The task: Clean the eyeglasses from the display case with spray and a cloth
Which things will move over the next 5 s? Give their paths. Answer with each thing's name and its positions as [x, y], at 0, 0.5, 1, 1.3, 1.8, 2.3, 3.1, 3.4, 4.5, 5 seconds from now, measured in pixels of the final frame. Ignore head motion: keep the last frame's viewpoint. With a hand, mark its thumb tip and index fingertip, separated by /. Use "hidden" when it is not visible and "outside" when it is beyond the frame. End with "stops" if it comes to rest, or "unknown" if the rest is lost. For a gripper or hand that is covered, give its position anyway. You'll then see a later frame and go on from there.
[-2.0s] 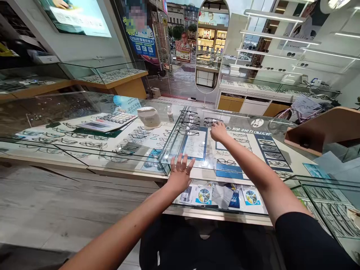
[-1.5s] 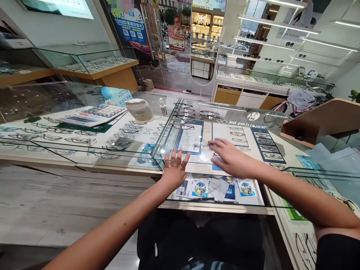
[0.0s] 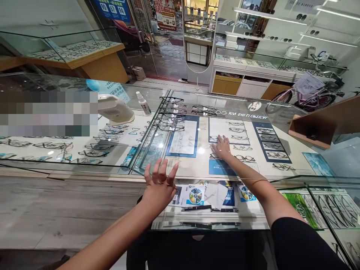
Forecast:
black-framed eyeglasses: [204, 111] [204, 111] [204, 111] [204, 111] [204, 111] [204, 111] [204, 111] [204, 111] [202, 112] [200, 123]
right hand: [213, 144]/[218, 138] [211, 151]/[214, 146] [197, 198]/[198, 182] [211, 155]/[216, 145] [210, 146]/[217, 140] [212, 144]/[218, 139] [213, 144]/[218, 139] [214, 144]/[217, 140] [205, 116]/[206, 117] [197, 138]/[196, 129]

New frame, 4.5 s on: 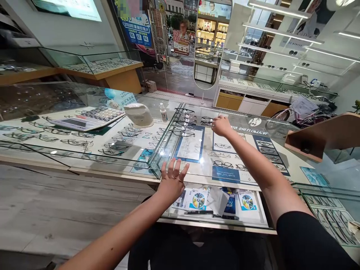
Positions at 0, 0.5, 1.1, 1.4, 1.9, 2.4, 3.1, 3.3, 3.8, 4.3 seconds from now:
black-framed eyeglasses: [210, 122] [210, 129] [217, 188] [225, 158] [224, 139] stops
left hand: [183, 182]/[188, 164] [183, 182]/[188, 163] [183, 182]/[188, 163] [182, 181]/[188, 163] [182, 183]/[187, 165] [185, 183]/[187, 165] [184, 183]/[186, 164] [183, 182]/[187, 164] [195, 164]/[196, 157] [214, 126]/[213, 124]
right hand: [212, 125]/[213, 127] [208, 141]/[207, 135] [216, 206]/[219, 190] [218, 168]/[224, 157] [221, 145]/[225, 139] [219, 143]/[222, 140] [202, 155]/[202, 156] [189, 185]/[191, 184] [234, 183]/[233, 168] [236, 183]/[239, 162]

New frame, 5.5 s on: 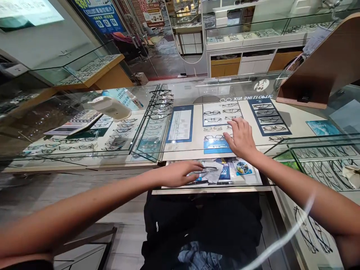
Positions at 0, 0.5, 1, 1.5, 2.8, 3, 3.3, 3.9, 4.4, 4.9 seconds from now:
thin-rimmed eyeglasses: [207, 170] [209, 124] [209, 100] [210, 105] stops
brown-rimmed eyeglasses: [159, 116] [159, 116] [159, 116] [159, 116] [159, 116] [159, 116] [159, 116] [153, 121] [155, 135] [178, 168]
left hand: [200, 176]/[206, 172] [214, 135]/[213, 124] [214, 107]/[211, 103] [217, 108]/[214, 108] [222, 147]/[224, 141] [211, 171]/[211, 173] [159, 128]/[160, 132] [158, 125]/[160, 119] [149, 141]/[155, 139] [180, 174]/[181, 169]
right hand: [225, 133]/[227, 122] [220, 137]/[224, 125] [218, 138]/[222, 126] [217, 138]/[222, 129] [219, 139]/[223, 128] [220, 139]/[223, 128] [221, 140]/[224, 130] stops

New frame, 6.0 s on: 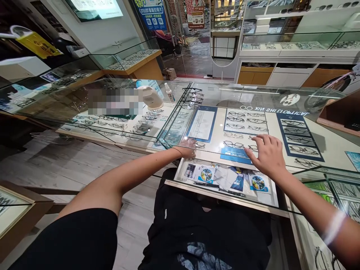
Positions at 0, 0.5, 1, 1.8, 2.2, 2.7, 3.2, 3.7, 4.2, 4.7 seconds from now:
thin metal-framed eyeglasses: [192, 104] [192, 104] [189, 106] [187, 161] [198, 170] [200, 141] [200, 136] stops
left hand: [196, 158]/[196, 151] [194, 119]/[185, 126] [191, 112]/[189, 110] [177, 161]/[182, 164] [201, 175]/[198, 175] [203, 152]/[204, 141] [201, 144]/[200, 138] [201, 144]/[200, 138] [200, 165]/[203, 162] [191, 108]/[192, 101]
right hand: [247, 148]/[252, 140] [247, 148]/[251, 140] [247, 149]/[251, 140] [247, 148]/[251, 140] [248, 148]/[252, 140] [248, 148]/[251, 140] [247, 149]/[251, 140] [247, 149]/[251, 139] [246, 149]/[251, 140] [243, 152]/[252, 132]

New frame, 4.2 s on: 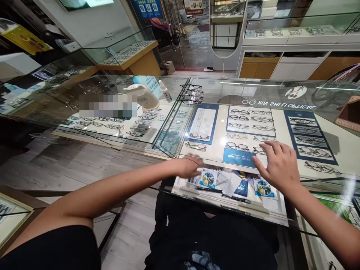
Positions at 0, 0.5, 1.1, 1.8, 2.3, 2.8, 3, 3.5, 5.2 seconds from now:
dark-framed eyeglasses: [191, 99] [191, 99] [191, 99] [191, 99] [191, 99] [191, 98] [190, 95] [201, 177] [202, 129]
left hand: [202, 172]/[204, 168] [190, 109]/[192, 101] [187, 106]/[187, 97] [186, 107]/[188, 97] [188, 105]/[189, 98] [190, 104]/[192, 104] [190, 104]/[193, 102] [195, 188]/[203, 183] [206, 137]/[203, 132]
right hand: [254, 156]/[260, 145] [250, 160]/[261, 137] [222, 164]/[234, 134] [167, 159]/[173, 138] [155, 203]/[157, 188] [260, 195]/[254, 184] [276, 183]/[275, 165] [259, 206]/[264, 172] [258, 192]/[266, 166]

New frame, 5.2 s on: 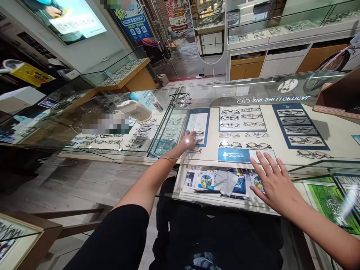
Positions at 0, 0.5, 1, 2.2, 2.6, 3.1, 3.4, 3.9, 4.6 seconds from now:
dark thin-rimmed eyeglasses: [181, 101] [181, 101] [181, 101] [181, 101] [181, 101] [176, 106] [176, 110] [185, 121] [204, 170]
left hand: [200, 140]/[197, 136] [200, 140]/[197, 138] [200, 141]/[198, 138] [183, 112]/[182, 109] [184, 113]/[181, 108] [174, 119]/[178, 116] [175, 118]/[179, 116] [177, 133]/[185, 124] [200, 178]/[207, 172]

